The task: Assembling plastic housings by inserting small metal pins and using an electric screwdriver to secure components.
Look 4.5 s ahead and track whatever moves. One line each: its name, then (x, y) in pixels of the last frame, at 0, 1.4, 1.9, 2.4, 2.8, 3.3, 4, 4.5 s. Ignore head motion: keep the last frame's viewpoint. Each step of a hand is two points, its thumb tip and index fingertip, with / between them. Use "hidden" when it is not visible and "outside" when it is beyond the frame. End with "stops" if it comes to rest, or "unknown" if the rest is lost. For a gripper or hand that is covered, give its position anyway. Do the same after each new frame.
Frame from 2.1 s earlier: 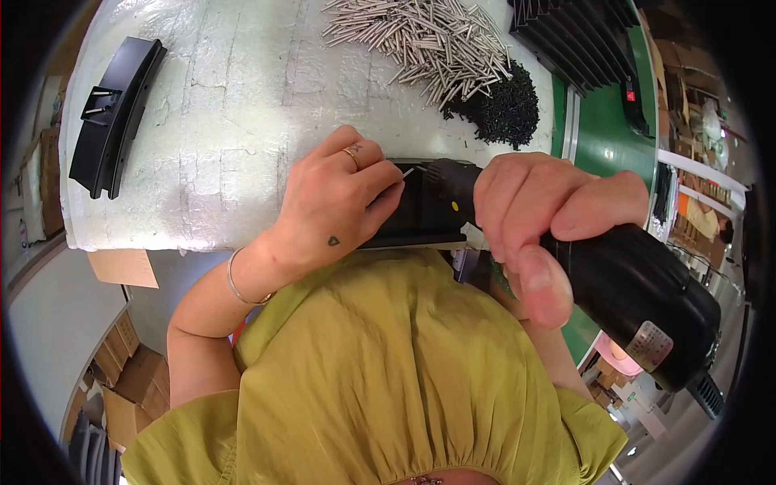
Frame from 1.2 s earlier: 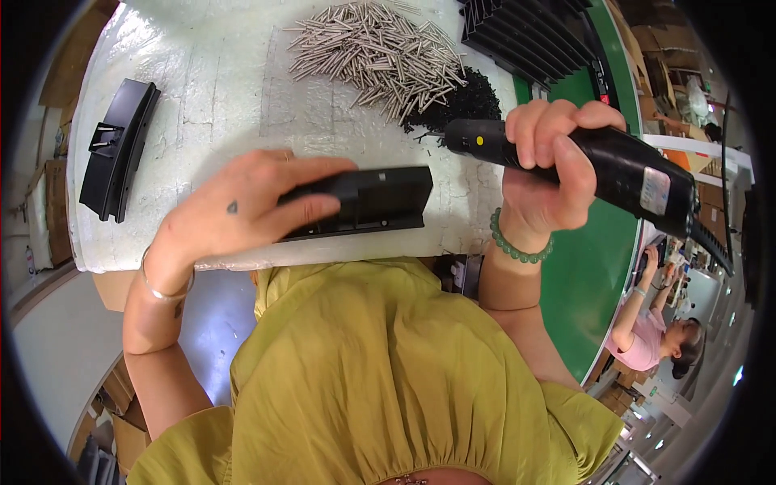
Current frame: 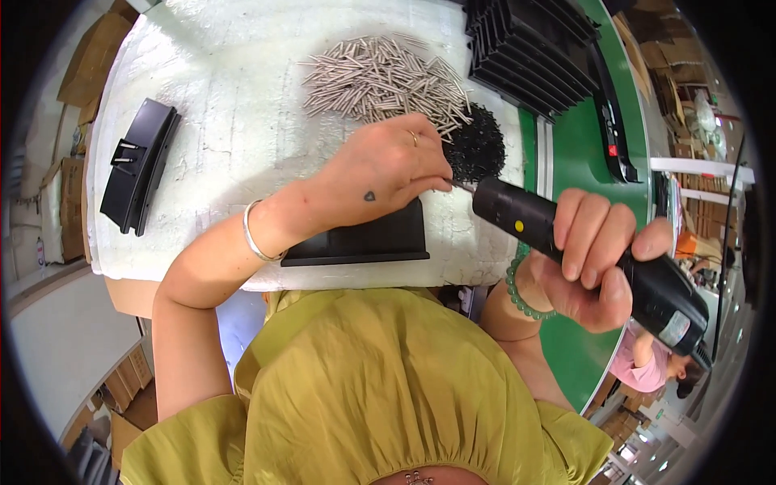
black electric screwdriver: (594, 252) (493, 250) (449, 222) (432, 224) (393, 227) (462, 199) (574, 240) (578, 271)
black plastic housing: (354, 235) (347, 231) (347, 232) (346, 232) (353, 234) (349, 228) (376, 251) (376, 251)
left hand: (439, 187)/(445, 176) (317, 207)/(321, 198) (317, 214)/(322, 202) (321, 220)/(325, 204) (334, 229)/(337, 218) (343, 245)/(336, 223) (405, 219)/(423, 181) (421, 212)/(418, 199)
right hand: (612, 286)/(657, 245) (483, 283)/(525, 217) (435, 258)/(466, 186) (412, 257)/(439, 186) (341, 243)/(366, 175) (382, 227)/(423, 154) (574, 243)/(613, 195) (600, 315)/(636, 272)

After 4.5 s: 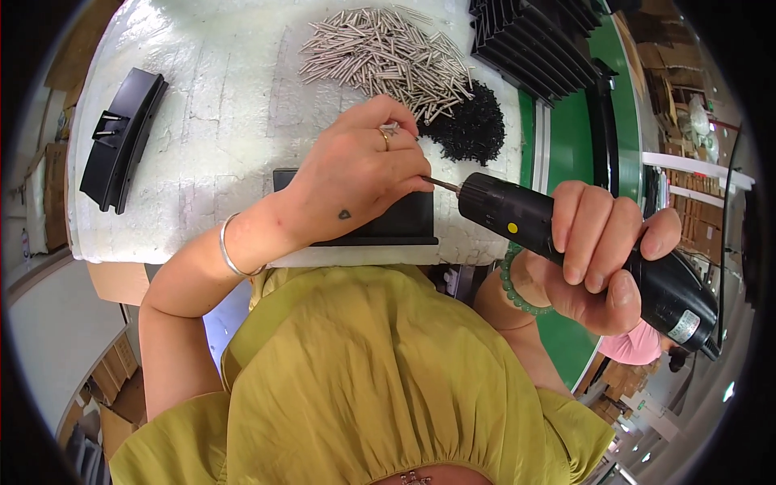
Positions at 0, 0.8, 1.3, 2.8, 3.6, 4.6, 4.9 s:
black electric screwdriver: (594, 249) (571, 268) (577, 229) (513, 210) (481, 216) (581, 210) (567, 198)
black plastic housing: (370, 226) (370, 226) (370, 226) (365, 215) (364, 211) (91, 89) (118, 122)
left hand: (422, 186)/(420, 171) (413, 194)/(419, 178) (317, 50)/(318, 43) (347, 190)/(352, 180) (349, 197)/(346, 191) (81, 109)/(100, 74) (139, 160)/(107, 115)
right hand: (617, 294)/(650, 252) (570, 330)/(627, 297) (584, 253)/(618, 215) (492, 243)/(532, 180) (402, 231)/(443, 180) (592, 203)/(602, 173) (579, 189)/(586, 161)

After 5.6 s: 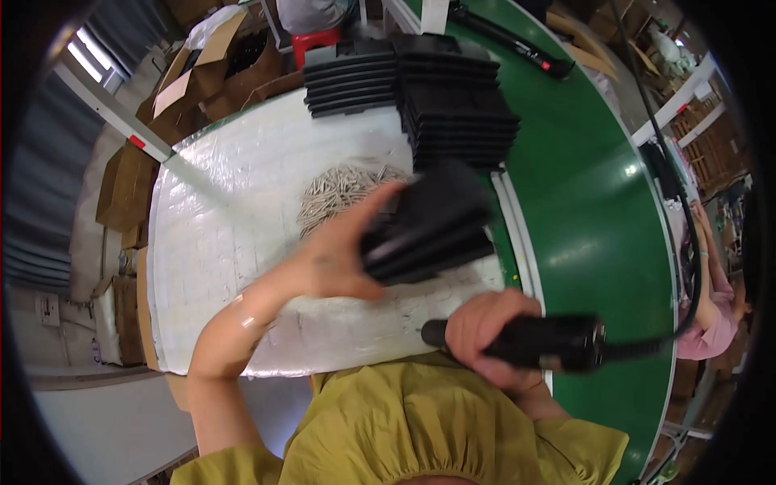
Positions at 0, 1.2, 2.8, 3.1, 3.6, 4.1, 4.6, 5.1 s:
black electric screwdriver: (521, 339) (483, 323) (588, 236) (611, 227) (574, 195) (595, 223) (538, 265) (450, 294)
black plastic housing: (424, 212) (623, 380) (623, 380) (623, 380) (623, 380) (623, 380) hidden hidden
black plastic housing with pins: (434, 252) (624, 380) (624, 380) (624, 380) (624, 380) (624, 380) hidden hidden
black plastic housing: (349, 51) (347, 48) (361, 314) (353, 328) stops
left hand: (378, 285)/(393, 181) (339, 68)/(334, 35) (360, 302)/(366, 281) (446, 283)/(461, 256) (440, 314)/(454, 266) (473, 254)/(474, 237) (431, 270)/(432, 258) (373, 281)/(374, 265)
right hand: (472, 369)/(482, 338) (436, 337)/(448, 307) (594, 219)/(593, 196) (621, 210)/(622, 189) (565, 180)/(568, 166) (620, 218)/(622, 178) (568, 309)/(593, 254) (455, 334)/(482, 279)

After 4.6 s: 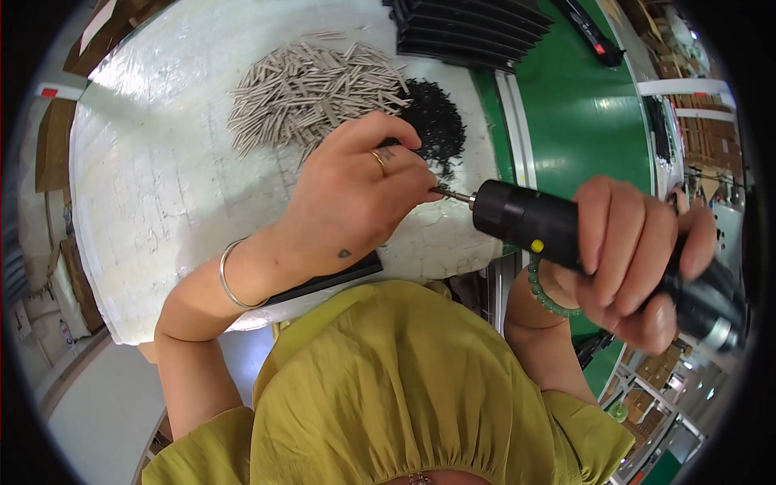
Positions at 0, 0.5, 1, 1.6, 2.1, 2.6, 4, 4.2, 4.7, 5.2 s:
black electric screwdriver: (612, 249) (498, 284) (538, 293) (341, 307) (299, 301) (266, 324) (513, 186) (534, 201) (570, 207) (579, 216)
black plastic housing: (318, 281) (318, 281) (318, 281) (304, 259) (301, 263) (298, 266) (344, 250) (331, 257) stops
small metal pin: hidden hidden hidden (287, 236) (287, 236) (286, 237) (328, 229) (326, 233) (323, 245) (323, 245)
left hand: (421, 195)/(428, 181) (339, 206)/(339, 186) (314, 122)/(311, 116) (276, 251)/(274, 242) (280, 251)/(275, 242) (287, 254)/(280, 244) (343, 284)/(343, 222) (344, 244)/(343, 193) (400, 168)/(409, 156) (397, 160)/(404, 147)
right hand: (640, 329)/(688, 273) (504, 357)/(567, 281) (551, 338)/(593, 272) (368, 384)/(357, 321) (319, 355)/(297, 286) (285, 375)/(250, 338) (505, 172)/(529, 126) (547, 193)/(567, 137) (616, 227)/(637, 174) (626, 240)/(657, 183)

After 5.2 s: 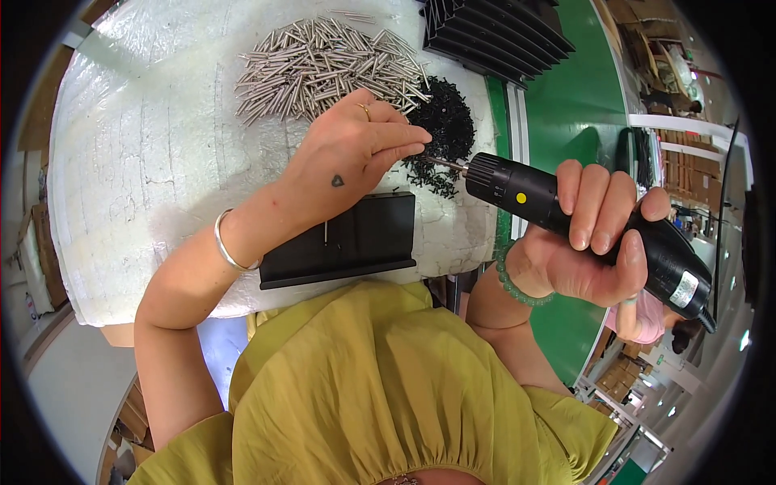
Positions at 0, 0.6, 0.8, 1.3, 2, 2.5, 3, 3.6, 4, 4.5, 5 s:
black electric screwdriver: (594, 226) (600, 257) (594, 266) (571, 255) (556, 259) (486, 291) (472, 286) (451, 291) (443, 268) (448, 261) (530, 175)
black plastic housing: (338, 241) (338, 241) (338, 241) (338, 241) (338, 241) (344, 244) (343, 242) (347, 244) (350, 244) (355, 240) (334, 276)
small metal pin: hidden hidden hidden hidden (328, 132) (343, 210) (344, 210) (345, 210) (349, 211) (348, 210) hidden
left hand: (409, 151)/(419, 140) (398, 139)/(413, 146) (396, 144)/(408, 163) (376, 167)/(382, 150) (306, 142)/(308, 133) (325, 223)/(328, 214) (328, 220)/(329, 215) (331, 225)/(330, 218) (329, 226)/(332, 218) (335, 236)/(336, 220) (310, 311)/(322, 255)
right hand: (631, 250)/(662, 206) (651, 331)/(681, 279) (642, 345)/(677, 299) (616, 341)/(662, 294) (593, 327)/(641, 277) (485, 358)/(543, 308) (456, 347)/(512, 298) (429, 354)/(482, 315) (412, 328)/(476, 267) (435, 305)/(478, 242) (517, 164)/(542, 115)

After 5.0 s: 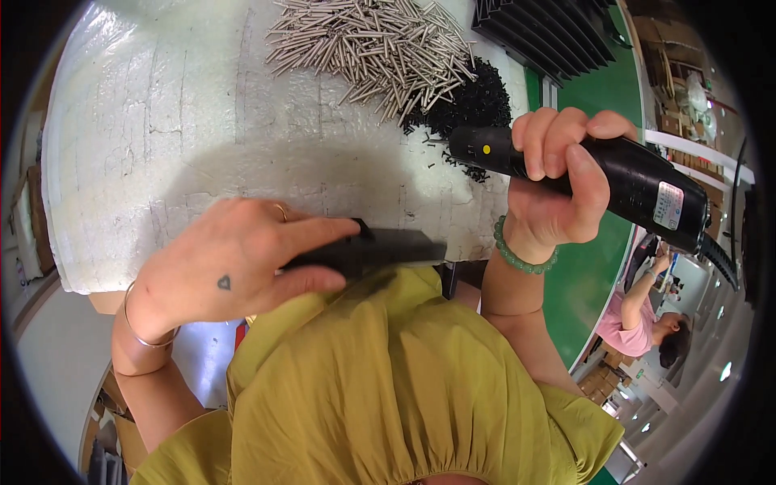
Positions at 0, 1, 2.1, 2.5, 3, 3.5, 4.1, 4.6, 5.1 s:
black electric screwdriver: (584, 170) (631, 224) (619, 253) (611, 259) (499, 254) (471, 252) (399, 284) (590, 206) (612, 245)
black plastic housing: (358, 250) (342, 210) (342, 210) (342, 210) (336, 213) (335, 213) (341, 217) (340, 210) (344, 210)
small metal pin: hidden hidden hidden (379, 111) (315, 178) (315, 178) (322, 180) (318, 193) hidden
left hand: (329, 288)/(348, 226) (442, 130)/(439, 116) (350, 129)/(389, 106) (346, 114)/(356, 107) (301, 195)/(304, 184) (306, 192)/(304, 187) (319, 201)/(315, 196) (320, 214)/(314, 200) (409, 189)/(423, 161)
right hand: (574, 157)/(602, 116) (656, 277)/(692, 241) (640, 308)/(679, 268) (632, 316)/(674, 275) (492, 325)/(563, 247) (465, 314)/(536, 243) (321, 314)/(368, 251) (596, 197)/(630, 150) (645, 282)/(678, 240)

